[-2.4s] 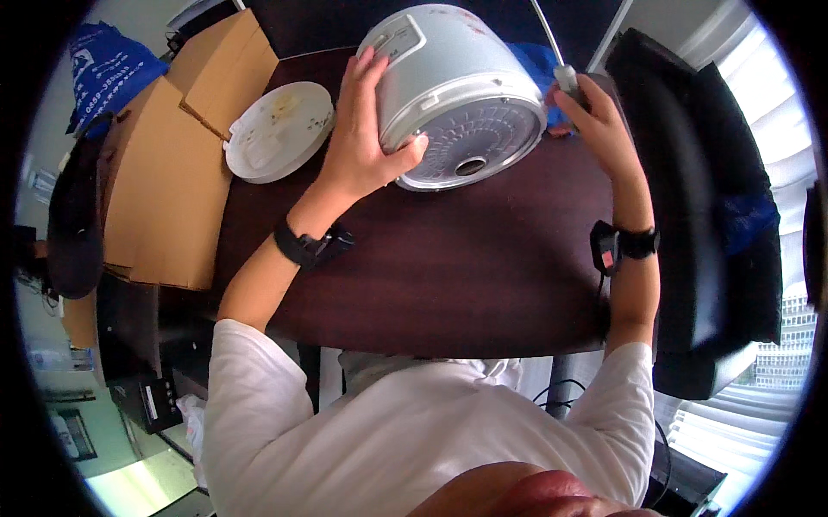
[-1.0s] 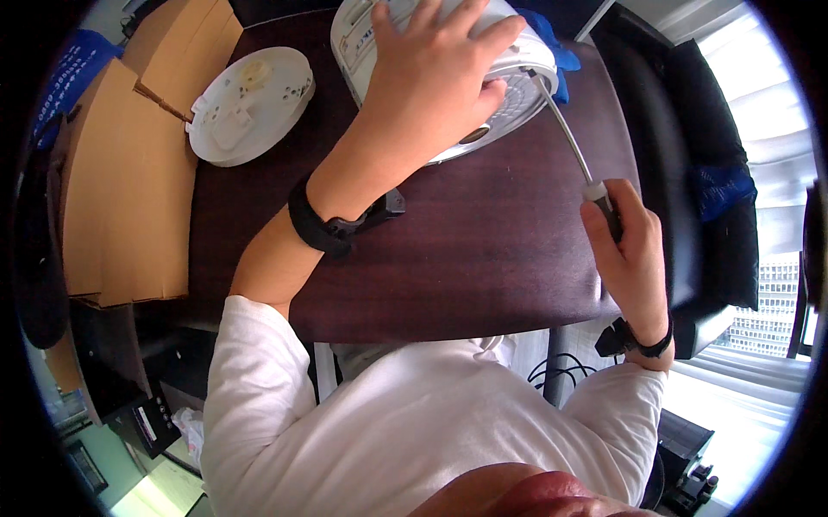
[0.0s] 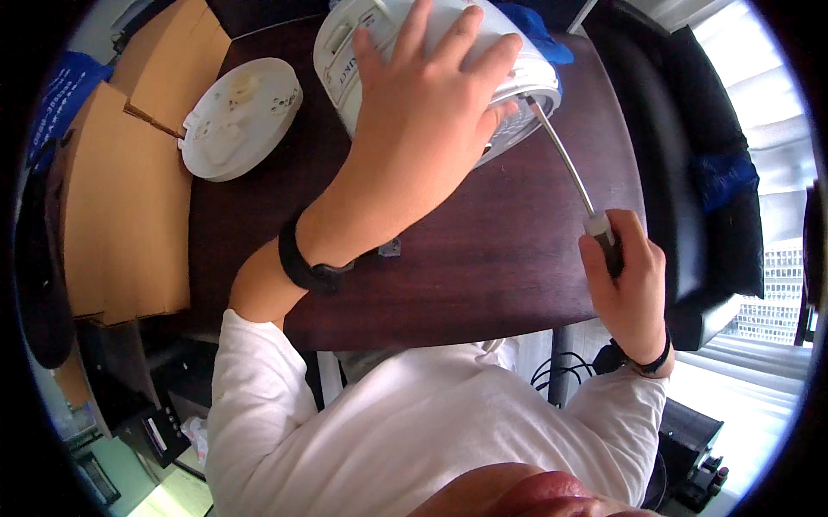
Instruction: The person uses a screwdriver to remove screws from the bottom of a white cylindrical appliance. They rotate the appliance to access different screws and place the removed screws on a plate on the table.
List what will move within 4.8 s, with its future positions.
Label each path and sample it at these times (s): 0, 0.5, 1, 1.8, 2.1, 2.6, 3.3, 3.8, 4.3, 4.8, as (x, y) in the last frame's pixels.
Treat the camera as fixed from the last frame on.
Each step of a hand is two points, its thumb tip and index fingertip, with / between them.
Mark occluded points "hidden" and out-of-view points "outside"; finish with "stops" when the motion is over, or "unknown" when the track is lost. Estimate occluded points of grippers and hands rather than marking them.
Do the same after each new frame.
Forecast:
white cylindrical rice cooker: (437, 71) (446, 74) (446, 75) (455, 88) (474, 123) (460, 107) (459, 104) stops
gray-handled screwdriver: (587, 204) (594, 213) (595, 215) (619, 182) (597, 175) (613, 168) (581, 209) (575, 205) (578, 206) (612, 177)
left hand: (498, 95)/(517, 40) (493, 85)/(514, 44) (488, 88)/(509, 45) (512, 101)/(529, 47) (509, 103)/(520, 55) (503, 106)/(524, 57) (511, 108)/(525, 53) (509, 114)/(512, 48) (515, 113)/(512, 47) (505, 118)/(511, 47)
right hand: (584, 239)/(599, 224) (587, 250)/(602, 235) (586, 249)/(607, 234) (637, 212)/(633, 193) (621, 199)/(603, 193) (626, 193)/(638, 172) (605, 229)/(570, 236) (600, 225)/(566, 232) (605, 225)/(567, 228) (615, 206)/(628, 180)

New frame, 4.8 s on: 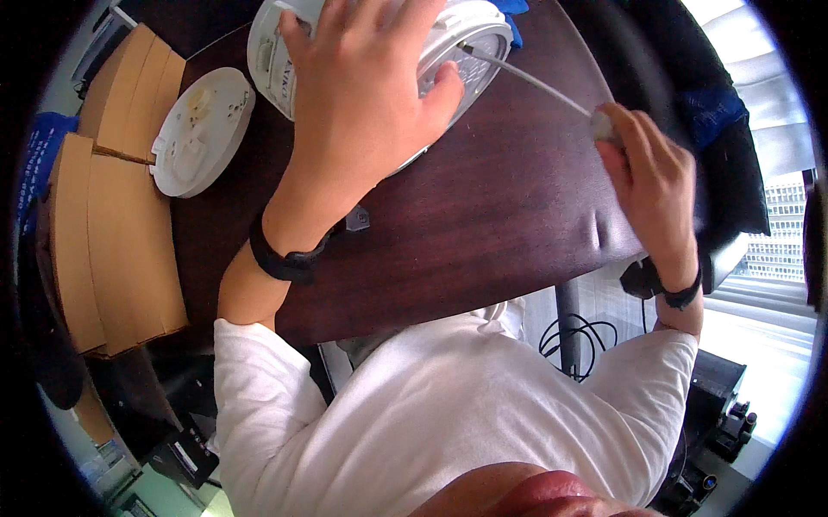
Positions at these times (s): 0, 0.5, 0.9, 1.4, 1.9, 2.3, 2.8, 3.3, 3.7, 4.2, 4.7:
gray-handled screwdriver: (583, 112) (564, 138) (552, 145) (550, 147) (551, 154) (553, 157) (546, 150) (555, 160) (553, 159) (561, 131) (592, 93)
right hand: (593, 144)/(602, 113) (586, 155)/(566, 159) (586, 158)/(546, 178) (585, 150)/(539, 183) (589, 155)/(543, 195) (587, 162)/(548, 196) (582, 152)/(546, 184) (588, 164)/(554, 203) (585, 164)/(550, 201) (587, 151)/(571, 146) (606, 125)/(617, 86)

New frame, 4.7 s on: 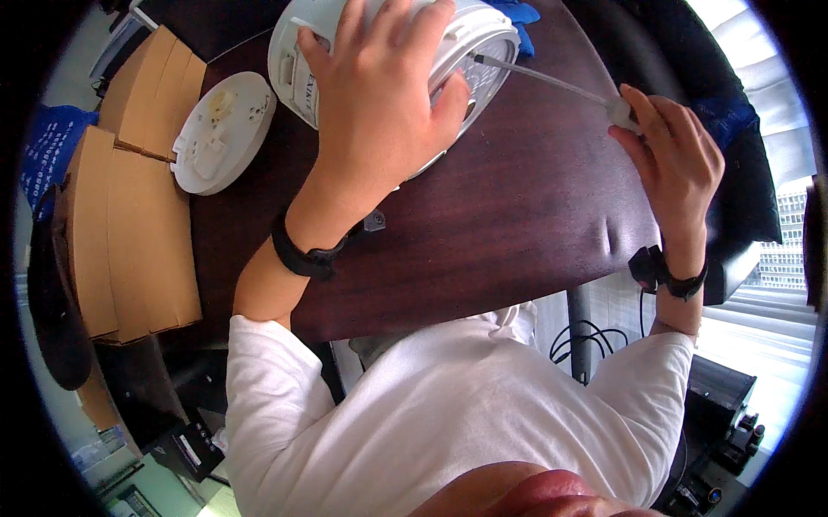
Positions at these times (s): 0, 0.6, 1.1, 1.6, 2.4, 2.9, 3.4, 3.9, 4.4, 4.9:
gray-handled screwdriver: (599, 100) (575, 136) (559, 146) (551, 168) (556, 164) (557, 166) (570, 119) (591, 109) (573, 61) (571, 77)
small metal screw: (471, 52) (471, 52) (471, 52) (471, 52) (471, 52) (471, 52) (471, 52) (471, 52) (480, 47) (343, 53)
right hand: (613, 131)/(623, 93) (606, 140)/(572, 160) (596, 147)/(550, 179) (587, 173)/(553, 218) (591, 167)/(568, 219) (592, 168)/(570, 221) (573, 151)/(588, 125) (584, 136)/(601, 110) (575, 69)/(554, 76) (570, 84)/(551, 94)

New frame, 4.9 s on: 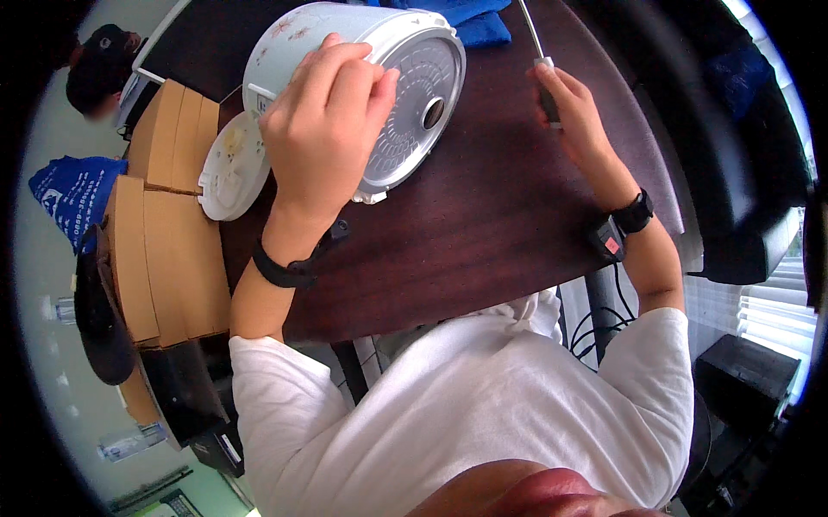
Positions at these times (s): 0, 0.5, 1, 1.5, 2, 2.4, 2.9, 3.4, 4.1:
white cylindrical rice cooker: (360, 96) (340, 113) (340, 113) (340, 113) (340, 113) (362, 97) (385, 72) (399, 54) (398, 55)
gray-handled screwdriver: (541, 56) (543, 58) (546, 62) (540, 62) (540, 58) (539, 58) (515, 87) (523, 88) (504, 107)
small metal screw: (299, 93) (235, 127) hidden hidden hidden hidden hidden hidden hidden
left hand: (383, 78)/(368, 79) (209, 130)/(219, 127) (211, 165)/(214, 165) (216, 154)/(217, 155) (283, 164)/(270, 128) (341, 132)/(331, 75) (390, 99)/(373, 14) (381, 82)/outside (405, 67)/outside
right hand: (540, 64)/(526, 78) (541, 69)/(530, 80) (543, 71)/(532, 83) (539, 75)/(530, 87) (537, 73)/(531, 87) (536, 74)/(532, 87) (517, 107)/(523, 99) (520, 111)/(526, 106) (507, 129)/(516, 133)

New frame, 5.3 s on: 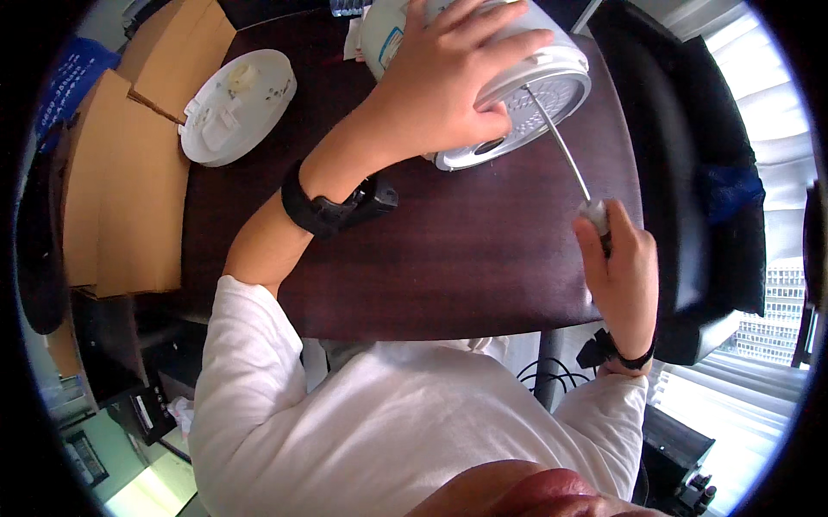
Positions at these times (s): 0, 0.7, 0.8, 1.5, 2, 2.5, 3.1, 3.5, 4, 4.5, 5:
gray-handled screwdriver: (585, 193) (595, 186) (582, 196) (585, 194) (607, 169) (572, 201) (568, 202) (570, 199) (621, 147) (569, 203) (561, 201)
left hand: (497, 103)/(543, 32) (503, 95)/(557, 44) (506, 100)/(552, 39) (507, 103)/(544, 32) stops
right hand: (577, 216)/(596, 223) (593, 207)/(604, 210) (579, 216)/(578, 251) (570, 215)/(581, 231) (598, 197)/(612, 193) (587, 215)/(561, 249) (581, 216)/(553, 247) (564, 219)/(561, 241) (624, 167)/(640, 149) (575, 218)/(547, 242) (564, 217)/(543, 246)

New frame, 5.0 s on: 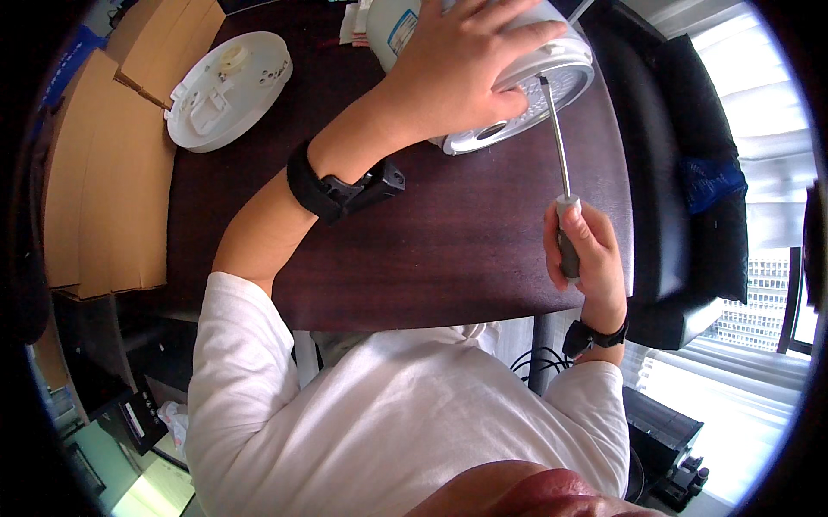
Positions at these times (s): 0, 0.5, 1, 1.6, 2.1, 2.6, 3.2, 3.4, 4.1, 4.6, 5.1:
gray-handled screwdriver: (567, 187) (630, 142) (589, 186) (564, 195) (565, 205) (563, 204) (562, 202) (569, 201) (578, 165) (624, 130) (640, 138)
right hand: (571, 202)/(548, 231) (635, 166)/(650, 150) (578, 206)/(568, 216) (583, 203)/(541, 234) (599, 209)/(546, 266) (597, 205)/(547, 265) (598, 203)/(547, 261) (605, 203)/(550, 260) (559, 189)/(580, 171) (633, 149)/(644, 117) (652, 154)/(655, 128)

